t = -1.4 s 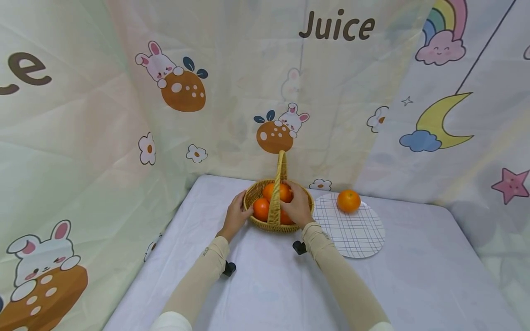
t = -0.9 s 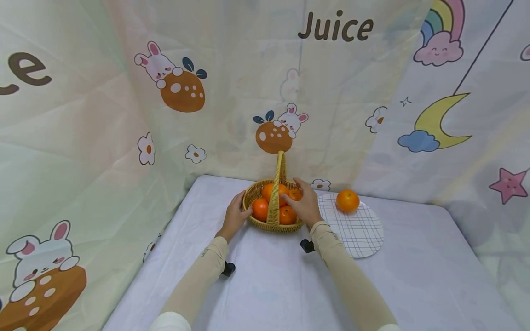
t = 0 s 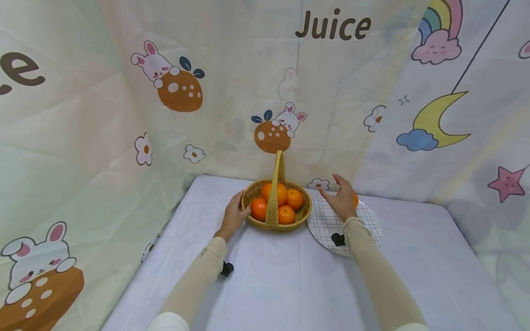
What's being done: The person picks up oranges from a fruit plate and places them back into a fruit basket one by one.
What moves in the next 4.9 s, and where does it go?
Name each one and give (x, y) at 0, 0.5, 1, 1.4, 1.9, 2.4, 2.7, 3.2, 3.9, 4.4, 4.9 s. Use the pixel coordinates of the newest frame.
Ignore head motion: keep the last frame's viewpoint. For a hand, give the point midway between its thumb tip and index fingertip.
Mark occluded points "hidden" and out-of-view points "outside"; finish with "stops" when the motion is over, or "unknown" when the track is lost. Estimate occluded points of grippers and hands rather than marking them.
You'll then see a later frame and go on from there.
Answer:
orange: (347, 200) (347, 200) (347, 200) (345, 199) (346, 199) (337, 190) (326, 189) (311, 196) (303, 201) stops
right hand: (329, 182) (343, 184) (346, 189) (349, 197) (349, 198) (337, 188) (326, 188) (310, 195) (303, 199) stops

